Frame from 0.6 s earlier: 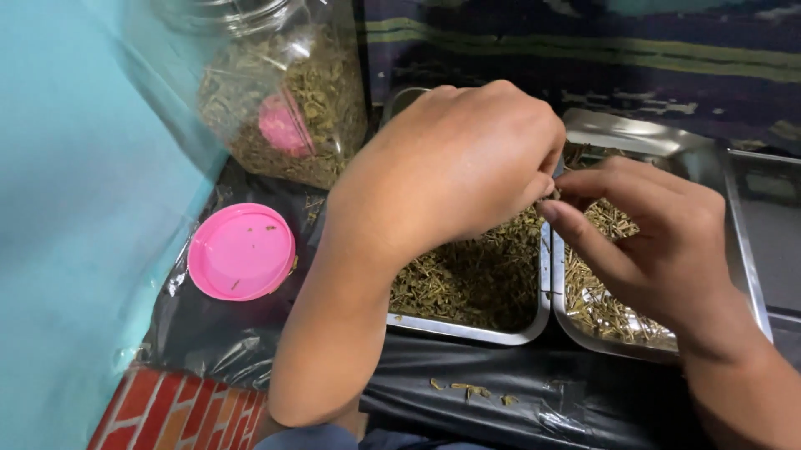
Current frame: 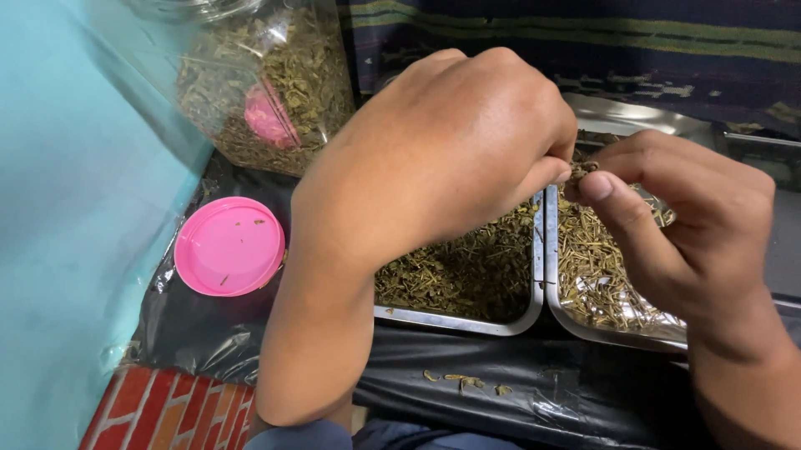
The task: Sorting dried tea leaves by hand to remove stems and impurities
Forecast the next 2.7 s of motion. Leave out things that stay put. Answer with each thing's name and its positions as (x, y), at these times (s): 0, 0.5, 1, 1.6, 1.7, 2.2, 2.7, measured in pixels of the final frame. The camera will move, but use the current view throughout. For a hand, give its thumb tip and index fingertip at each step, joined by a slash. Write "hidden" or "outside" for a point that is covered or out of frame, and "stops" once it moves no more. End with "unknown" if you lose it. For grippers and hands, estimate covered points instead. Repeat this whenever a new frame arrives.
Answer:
small dried tea sprig: (579, 172) (566, 183) (556, 170) (554, 175) (557, 171) (575, 175) (582, 171)
left hand: (554, 165)/(517, 171) (549, 169)/(527, 179) (545, 168)/(496, 166) (502, 156)/(490, 181) (523, 157)/(496, 179) (554, 143)/(505, 172) (575, 180)/(536, 180)
right hand: (585, 173)/(587, 196) (576, 174)/(577, 192) (564, 173)/(564, 173) (530, 199)/(560, 165) (535, 195)/(563, 168) (571, 178)/(576, 178) (583, 173)/(590, 175)

